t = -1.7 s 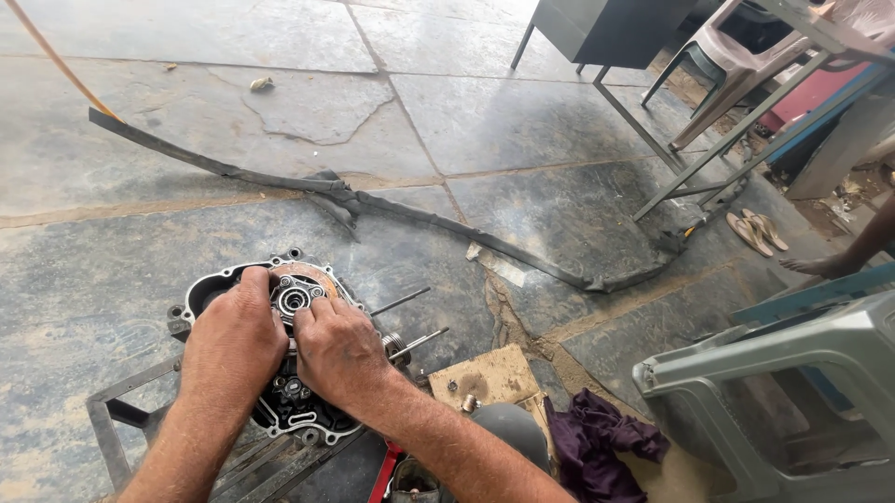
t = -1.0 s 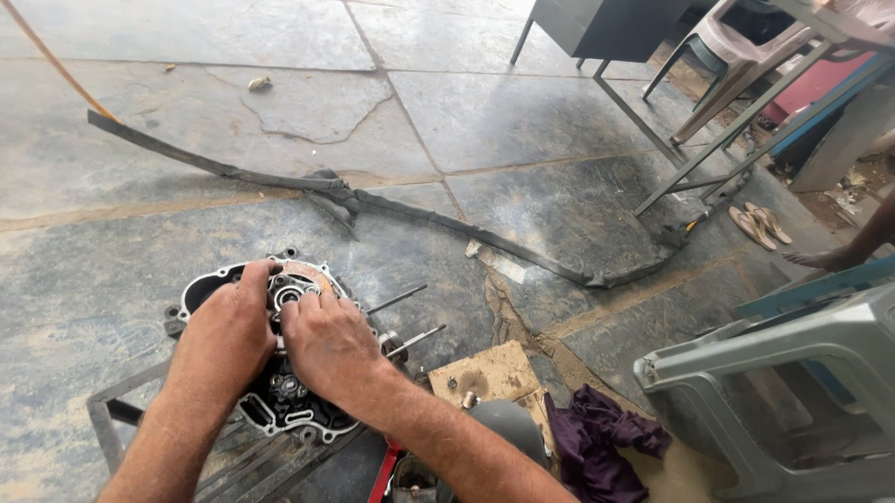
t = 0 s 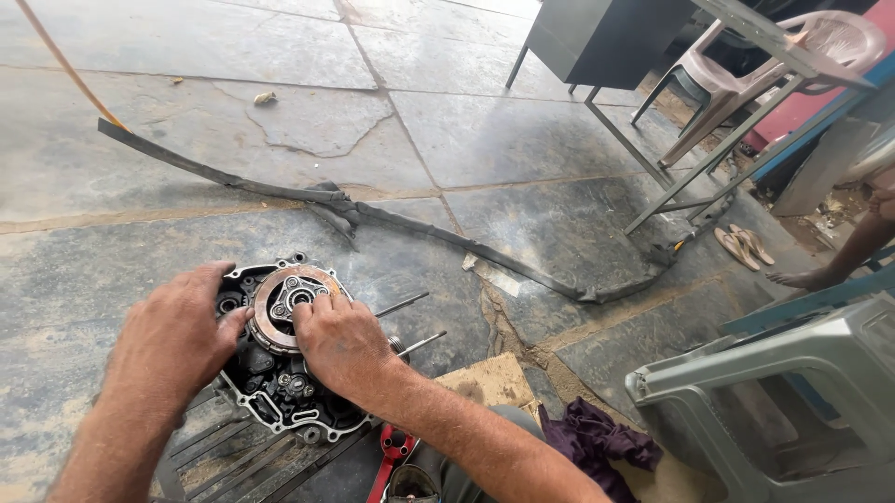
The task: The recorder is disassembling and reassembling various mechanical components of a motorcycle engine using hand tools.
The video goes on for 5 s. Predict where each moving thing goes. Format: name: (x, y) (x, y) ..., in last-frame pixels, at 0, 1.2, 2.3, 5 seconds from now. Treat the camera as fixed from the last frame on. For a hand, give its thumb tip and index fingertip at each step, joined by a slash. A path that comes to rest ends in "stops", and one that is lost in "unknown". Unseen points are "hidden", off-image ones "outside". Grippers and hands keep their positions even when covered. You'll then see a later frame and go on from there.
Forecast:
left hand: (250, 314)/(221, 269) (261, 320)/(227, 275) (284, 308)/(250, 278) unknown
right hand: (312, 331)/(316, 323) (335, 319)/(341, 311) (362, 320)/(353, 306) outside

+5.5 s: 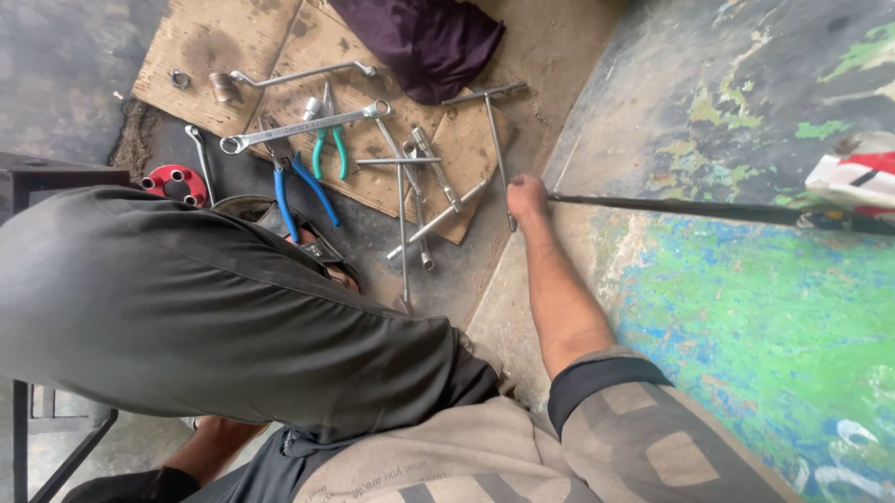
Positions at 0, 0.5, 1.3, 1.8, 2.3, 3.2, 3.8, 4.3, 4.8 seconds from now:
steel T-handle socket wrench: (499, 158) (521, 154) hidden hidden hidden hidden hidden hidden hidden

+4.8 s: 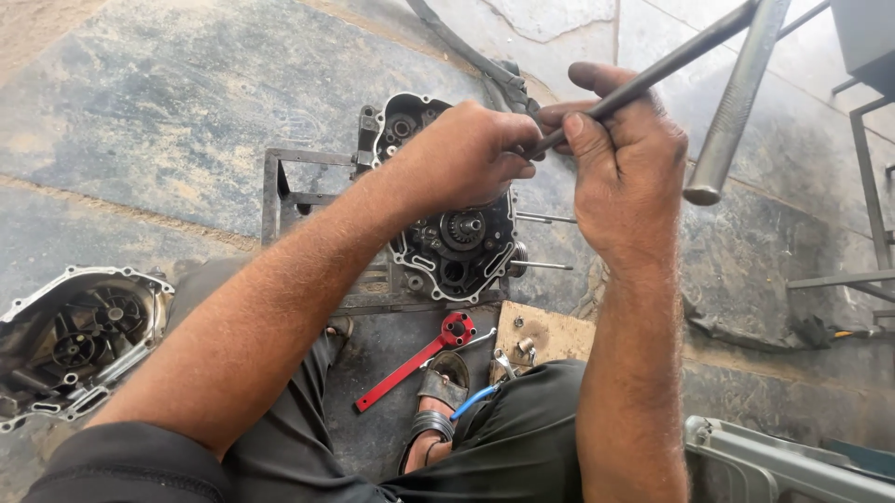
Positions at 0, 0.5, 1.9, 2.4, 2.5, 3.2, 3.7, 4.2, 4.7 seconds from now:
steel T-handle socket wrench: (629, 92) (637, 100) (630, 89) (646, 111) (643, 104) (632, 70) (613, 75) (620, 70) (635, 78)
left hand: (533, 173)/(532, 155) (530, 174)/(530, 156) (542, 178)/(533, 150) (541, 178)/(538, 154) (541, 177)/(539, 152) (530, 150)/(520, 126) (534, 156)/(518, 128) (530, 145)/(525, 121) (530, 142)/(527, 124)
right hand: (574, 109)/(571, 78) (576, 116)/(574, 88) (550, 100)/(591, 110) (583, 113)/(581, 99) (570, 107)/(581, 106) (575, 71)/(580, 43) (541, 88)/(570, 104) (555, 69)/(572, 66) (556, 93)/(621, 26)

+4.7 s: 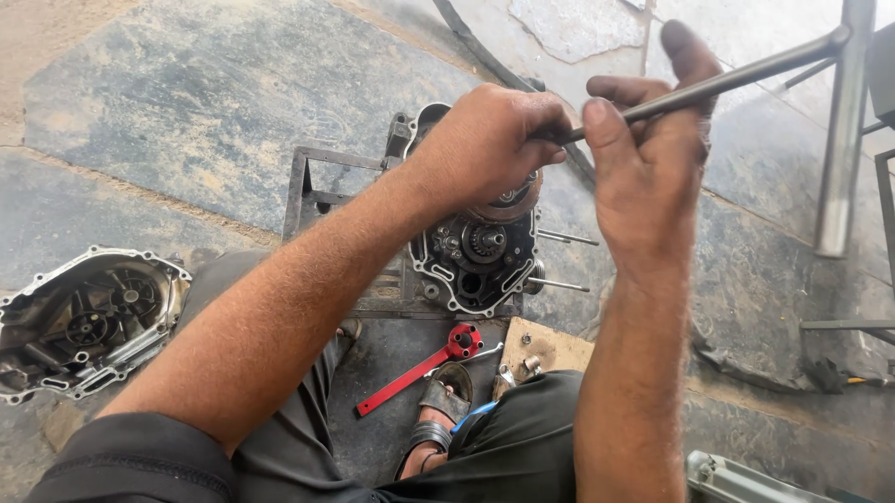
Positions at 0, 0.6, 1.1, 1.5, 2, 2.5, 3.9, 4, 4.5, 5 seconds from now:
steel T-handle socket wrench: (678, 98) (665, 85) (718, 101) (706, 97) (728, 130) (715, 103) (722, 114) (720, 113) (671, 100) (672, 88)
left hand: (565, 154)/(563, 136) (562, 157)/(554, 139) (617, 165)/(610, 145) (613, 164)/(602, 147) (615, 173)/(607, 153) (611, 166)/(605, 147) (617, 180)/(609, 139) (621, 177)/(628, 135) (583, 167)/(572, 131) (576, 162)/(569, 126)
right hand: (599, 108)/(670, 47) (585, 89)/(604, 97) (661, 84)/(675, 78) (661, 90)/(669, 67) (621, 107)/(685, 67) (675, 78)/(676, 55) (649, 112)/(686, 69) (661, 112)/(685, 69) (638, 88)/(646, 62) (626, 93)/(674, 27)

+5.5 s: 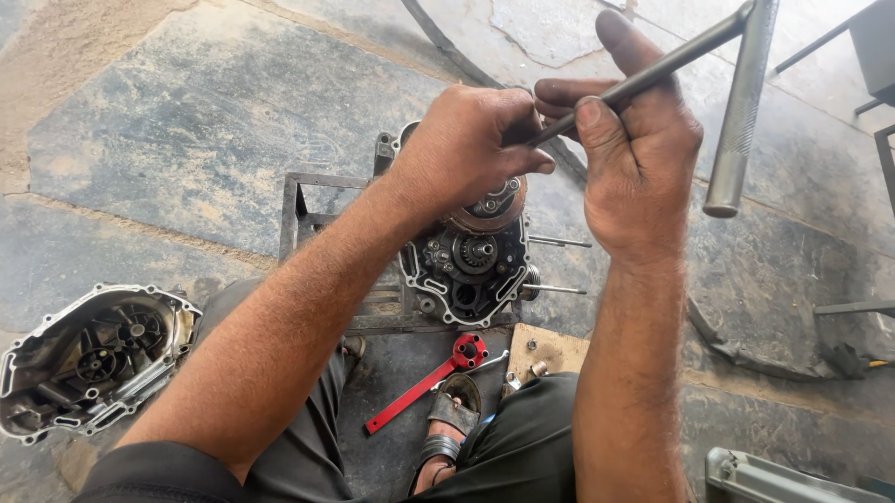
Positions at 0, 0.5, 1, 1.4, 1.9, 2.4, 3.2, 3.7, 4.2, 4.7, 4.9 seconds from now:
steel T-handle socket wrench: (626, 89) (596, 68) (586, 90) (605, 128) (599, 92) (639, 74) (625, 71) (637, 69) (659, 90) (633, 79) (649, 85)
left hand: (549, 167)/(548, 127) (549, 162)/(533, 145) (547, 166)/(523, 145) (539, 177)/(523, 139) (539, 180)/(529, 143) (572, 150)/(564, 122) (572, 149)/(553, 119) (568, 138)/(559, 103) (572, 143)/(559, 121) (564, 143)/(555, 119) (573, 145)/(557, 123)
right hand: (579, 98)/(612, 22) (538, 107)/(587, 47) (524, 100)/(543, 97) (519, 138)/(582, 35) (534, 105)/(555, 106) (594, 84)/(600, 67) (565, 66)/(606, 85) (612, 73)/(636, 11) (572, 75)/(610, 77) (569, 85)/(575, 82) (594, 78)/(598, 68)

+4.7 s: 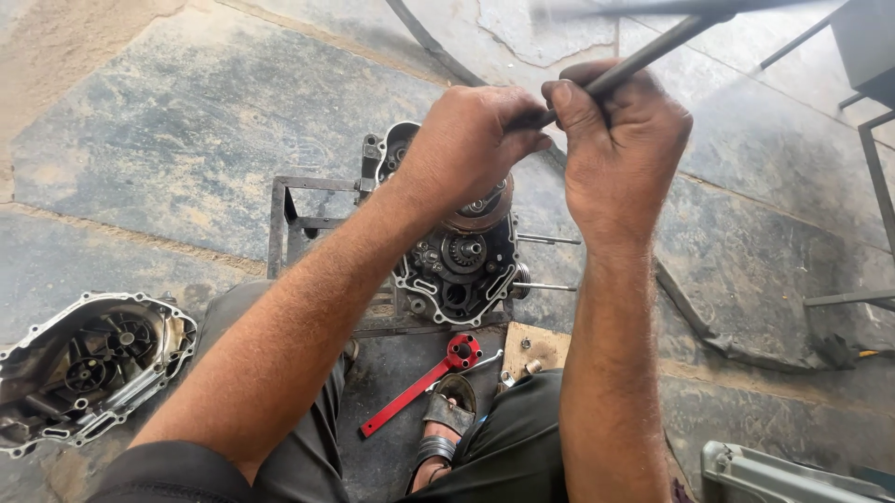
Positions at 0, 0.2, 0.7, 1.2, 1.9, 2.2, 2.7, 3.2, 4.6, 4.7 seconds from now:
steel T-handle socket wrench: (618, 74) (634, 79) (618, 90) (618, 99) (610, 93) (603, 89) (663, 72) (658, 83) (650, 85) (641, 88)
left hand: (551, 140)/(542, 115) (560, 141)/(544, 120) (555, 175)/(543, 144) (550, 183)/(529, 157) (551, 172)/(544, 142) (548, 173)/(539, 146) (592, 151)/(582, 126) (592, 152)/(569, 133) (577, 163)/(560, 140) (577, 166)/(562, 141)
right hand: (555, 81)/(560, 78) (579, 73)/(583, 64) (570, 98)/(571, 73) (534, 106)/(565, 116) (553, 98)/(564, 99) (544, 94)/(564, 103) (618, 71)/(619, 65) (616, 76)/(616, 67) (593, 86)/(608, 103) (586, 86)/(606, 108)

